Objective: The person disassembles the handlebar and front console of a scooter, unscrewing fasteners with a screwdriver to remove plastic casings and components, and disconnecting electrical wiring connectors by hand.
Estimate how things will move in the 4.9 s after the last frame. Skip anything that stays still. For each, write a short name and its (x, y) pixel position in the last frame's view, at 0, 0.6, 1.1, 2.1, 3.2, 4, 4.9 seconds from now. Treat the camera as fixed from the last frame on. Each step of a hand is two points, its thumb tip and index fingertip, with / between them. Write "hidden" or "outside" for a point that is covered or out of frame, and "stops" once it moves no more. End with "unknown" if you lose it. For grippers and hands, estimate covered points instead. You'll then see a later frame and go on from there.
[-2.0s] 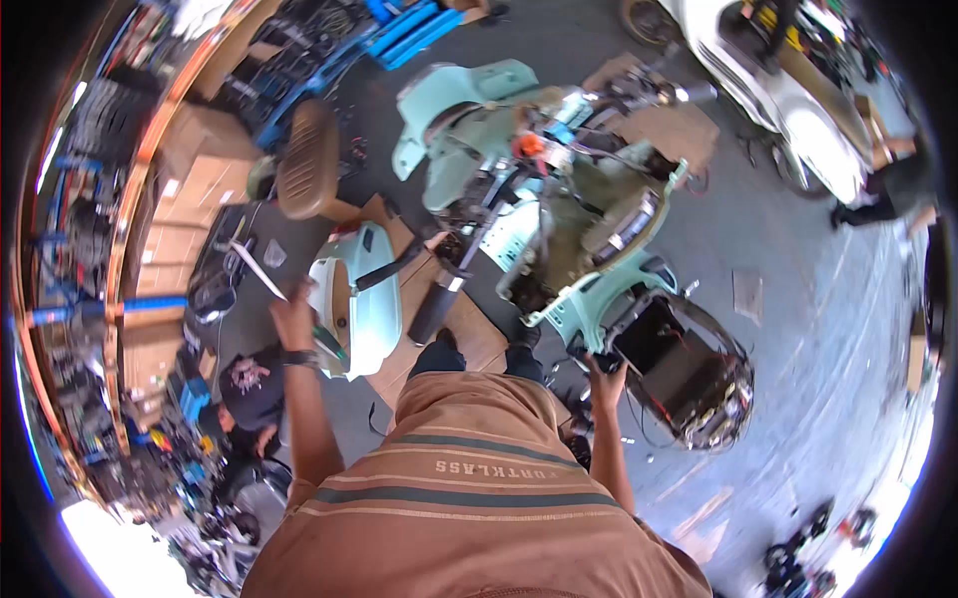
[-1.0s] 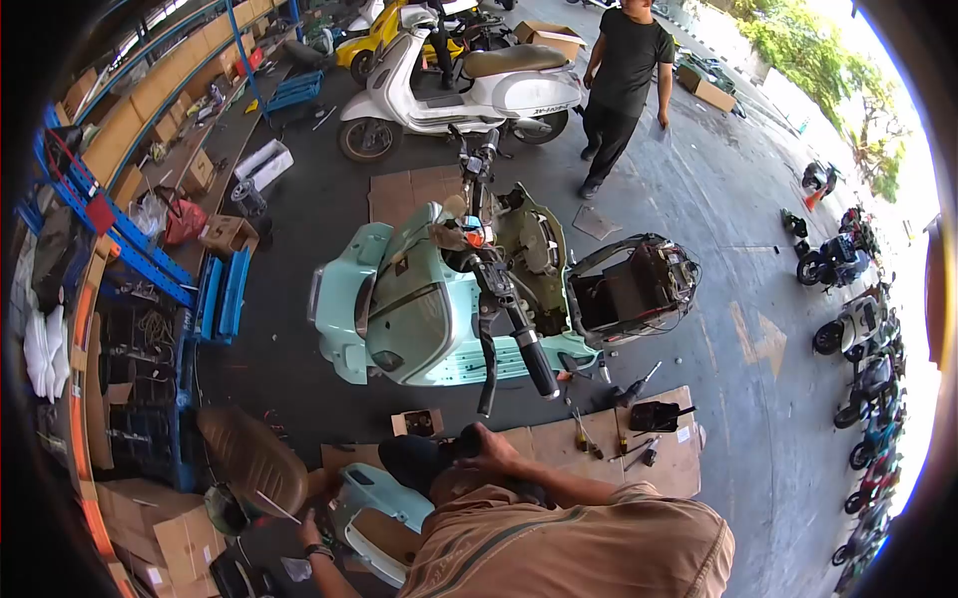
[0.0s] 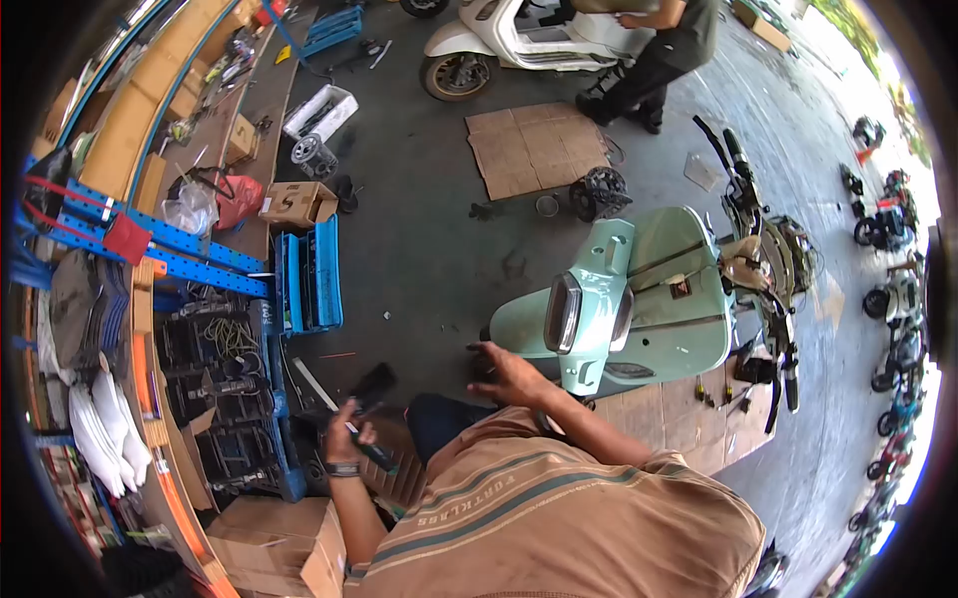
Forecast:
green and black screwdriver: (344, 423) (155, 410) (139, 411) (194, 358) (564, 317) (543, 523) (718, 538)
black smartphone: (371, 389) (137, 379) (120, 389) hidden hidden hidden hidden
small black switch part: (482, 363) (409, 366) (385, 375) (460, 379) (609, 245) (679, 387) (713, 440)
left hand: (348, 403)/(353, 406) (136, 400)/(143, 392) (116, 402)/(124, 400) (180, 345)/(186, 345) (618, 233)/(614, 251) (684, 389)/(684, 388) (716, 441)/(713, 444)
right hand: (474, 391)/(474, 348) (394, 377)/(423, 358) (374, 383)/(384, 368) (440, 378)/(467, 373) (534, 340)/(549, 346) (535, 528)/(538, 531) (721, 542)/(717, 548)

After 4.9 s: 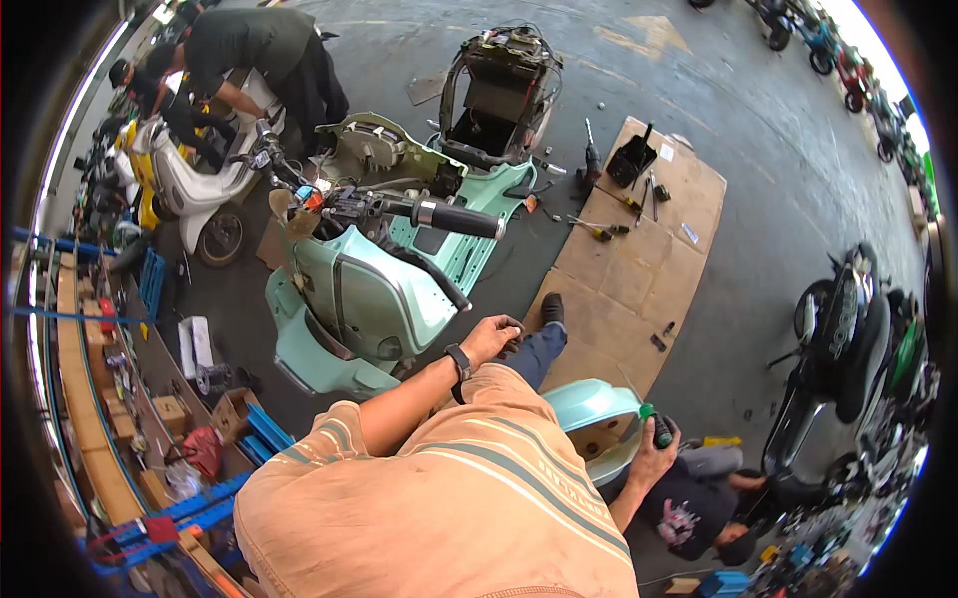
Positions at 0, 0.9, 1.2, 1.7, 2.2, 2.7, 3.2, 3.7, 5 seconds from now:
green and black screwdriver: (647, 414) (443, 41) (394, 96) (366, 116) (369, 123) (360, 127) (372, 125) (353, 131) (346, 96)
left hand: (515, 329)/(520, 332) (400, 211)/(418, 173) (418, 204)/(435, 180) (419, 196)/(430, 185) (418, 192)/(424, 189) (439, 184)/(439, 188) (438, 180)/(441, 183) (439, 185)/(443, 186) (428, 194)/(433, 207)
right hand: (651, 419)/(664, 421) (453, 18)/(434, 2) (403, 82)/(386, 50) (380, 110)/(346, 73) (378, 124)/(347, 79) (362, 122)/(349, 94) (380, 100)/(355, 99) (371, 111)/(340, 125) (367, 108)/(345, 105)

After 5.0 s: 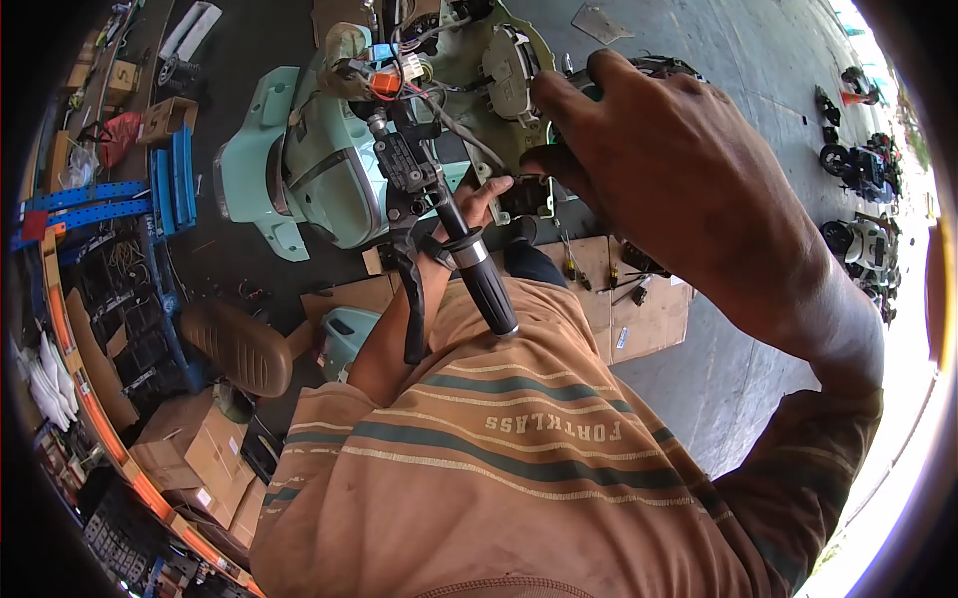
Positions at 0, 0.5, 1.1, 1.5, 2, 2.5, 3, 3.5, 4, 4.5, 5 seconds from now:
green and black screwdriver: (576, 97) (570, 114) (565, 127) (566, 132) (585, 121) (689, 111) (636, 113) (536, 159) (516, 165) (468, 167) (449, 164)
handlebar console cover with speedometer: (501, 97) (485, 63) (502, 92) (497, 95) (500, 91) (502, 91) (499, 94) (504, 92) (498, 91) (492, 79) (477, 76)
left hand: (498, 179)/(488, 185) (544, 181)/(540, 163) (550, 182)/(544, 152) (536, 189)/(531, 164) (535, 176)/(524, 153) (497, 164)/(491, 147) (456, 199)/(446, 190) (472, 206)/(481, 183) (474, 199)/(478, 205) (464, 193)/(478, 183) (469, 206)/(466, 172)
right hand: (573, 156)/(558, 108) (587, 154)/(550, 112) (551, 166)/(553, 142) (558, 163)/(556, 150) (573, 152)/(566, 140) (635, 123)/(623, 99) (587, 133)/(576, 112) (523, 177)/(508, 164) (514, 184)/(497, 169) (473, 188)/(447, 116) (440, 197)/(429, 120)

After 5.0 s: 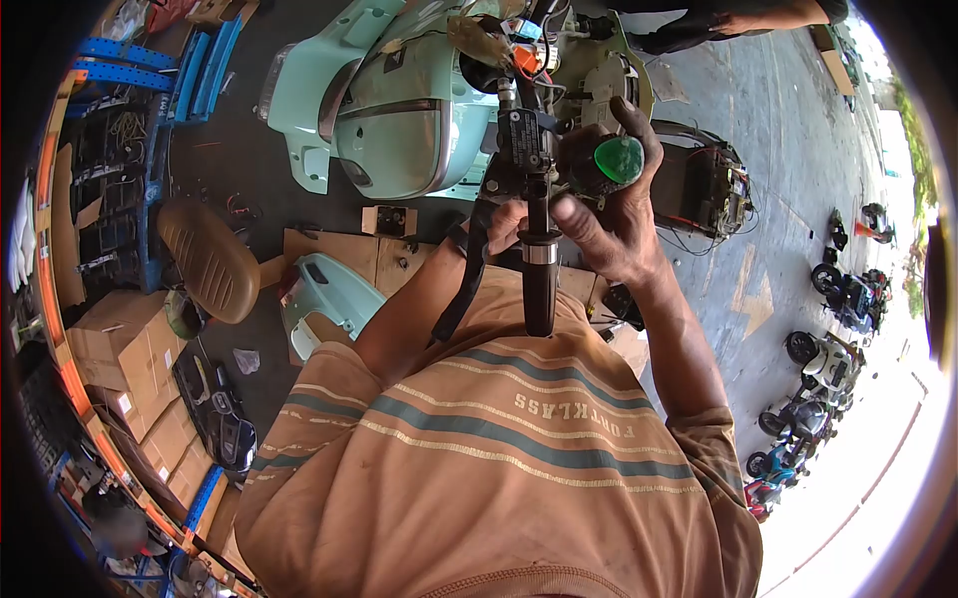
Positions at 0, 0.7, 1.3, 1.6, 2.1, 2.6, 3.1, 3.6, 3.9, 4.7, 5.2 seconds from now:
green and black screwdriver: (596, 169) (604, 184) (626, 166) (609, 149) (605, 152) hidden hidden hidden hidden (779, 217) (796, 237)
handlebar console cover with speedometer: (605, 96) (605, 103) (611, 96) (612, 86) (610, 86) (614, 95) (620, 86) (612, 89) (614, 98) (606, 94) (619, 111)
left hand: (545, 206)/(552, 174) (556, 223)/(564, 187) (556, 226)/(563, 192) (559, 226)/(566, 192) (555, 227)/(560, 193) (550, 227)/(553, 195) (557, 226)/(557, 195) (561, 216)/(555, 186) (560, 208)/(555, 179) (557, 191)/(556, 177) (597, 163)/(597, 143)
right hand: (568, 193)/(598, 122) (575, 238)/(576, 156) (622, 219)/(613, 160) (596, 235)/(572, 183) (609, 228)/(581, 168) (640, 221)/(639, 186) (620, 220)/(596, 171) (582, 263)/(573, 242) (593, 267)/(580, 254) (788, 239)/(806, 204) (803, 261)/(834, 228)

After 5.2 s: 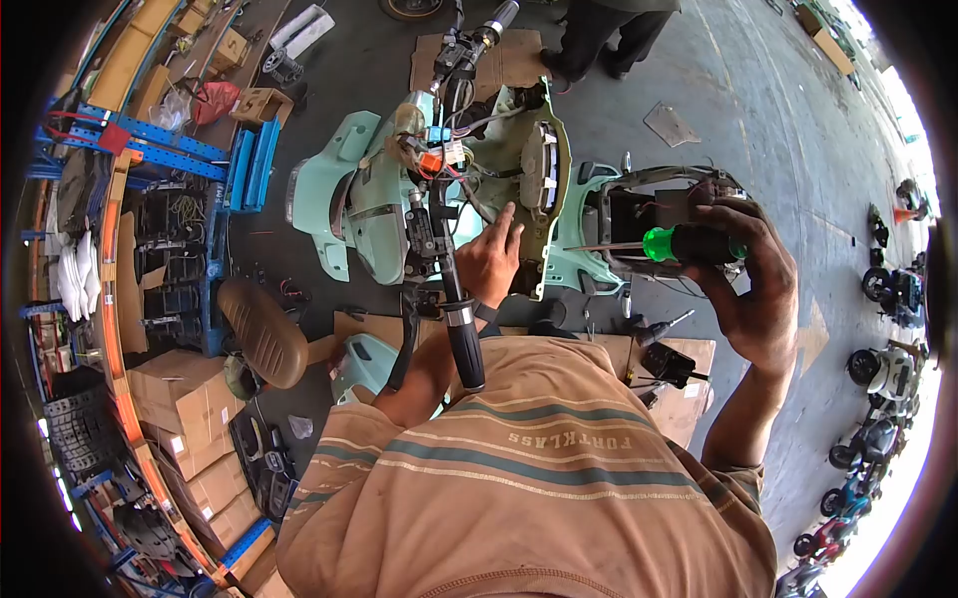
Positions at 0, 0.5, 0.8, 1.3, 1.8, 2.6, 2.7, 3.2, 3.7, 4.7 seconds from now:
green and black screwdriver: (659, 244) (610, 251) (538, 265) (480, 295) (447, 310) (405, 330) hidden hidden hidden hidden
handlebar console cover with speedometer: (527, 179) (525, 189) (528, 192) (518, 193) (509, 193) (498, 178) (500, 182) (498, 180) (502, 183) (514, 184)
left hand: (518, 232)/(511, 214) (470, 266)/(462, 271) (470, 258)/(493, 250) (518, 287)/(509, 247) (518, 293)/(500, 246) (505, 287)/(482, 249) (505, 286)/(482, 249) (492, 286)/(470, 257) (480, 285)/(462, 263) (474, 286)/(464, 270)
right hand: (693, 268)/(704, 212) (649, 267)/(678, 200) (574, 279)/(587, 217) (505, 310)/(479, 264) (467, 328)/(432, 287) (398, 357)/(413, 315) (443, 350)/(449, 311) (432, 342)/(429, 318) (434, 355)/(430, 327) (432, 345)/(427, 318)

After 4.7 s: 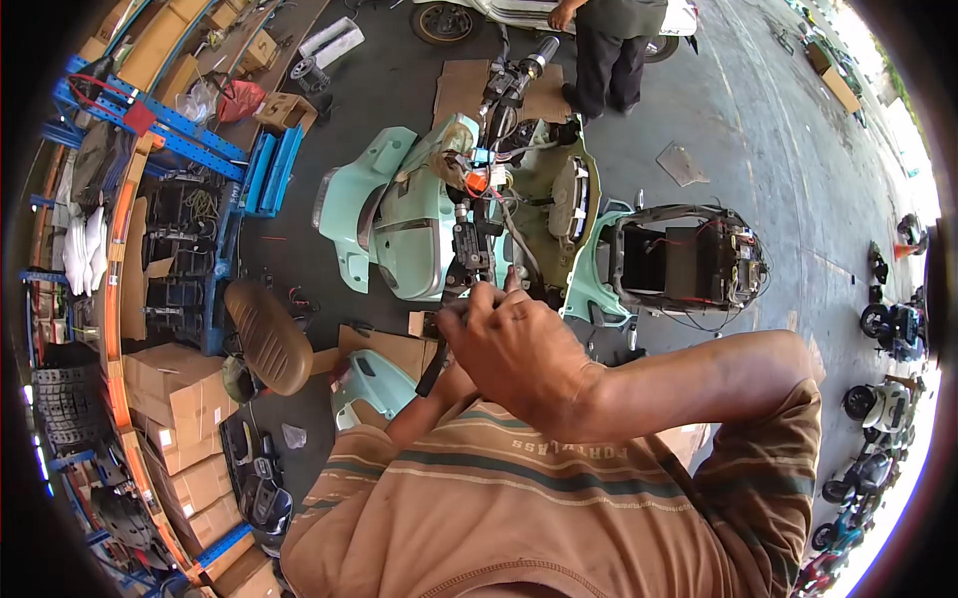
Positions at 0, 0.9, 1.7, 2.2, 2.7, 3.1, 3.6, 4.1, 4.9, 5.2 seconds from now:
green and black screwdriver: hidden hidden hidden hidden (710, 269) (721, 287) (740, 308) (745, 309) (504, 338) (505, 341)
handlebar console cover with speedometer: (557, 209) (558, 209) (560, 188) (560, 167) (560, 217) (559, 217) (567, 217) (571, 224) (555, 222) (552, 221)
left hand: (513, 300)/(505, 285) (495, 302)/(490, 291) (513, 320)/(508, 310) (530, 315)/(524, 307) (525, 312)/(513, 306) (521, 311)/(512, 306) (537, 286)/(530, 285) (569, 317)/(559, 309) (516, 287)/(539, 286) (517, 282)/(538, 288)
right hand: (483, 348)/(479, 323) (490, 365)/(457, 339) (520, 351)/(487, 336) (563, 310)/(515, 306) (749, 252)/(750, 208) (760, 272)/(768, 223) (773, 294)/(790, 261) (778, 298)/(819, 233) (514, 325)/(500, 283) (514, 332)/(500, 293)

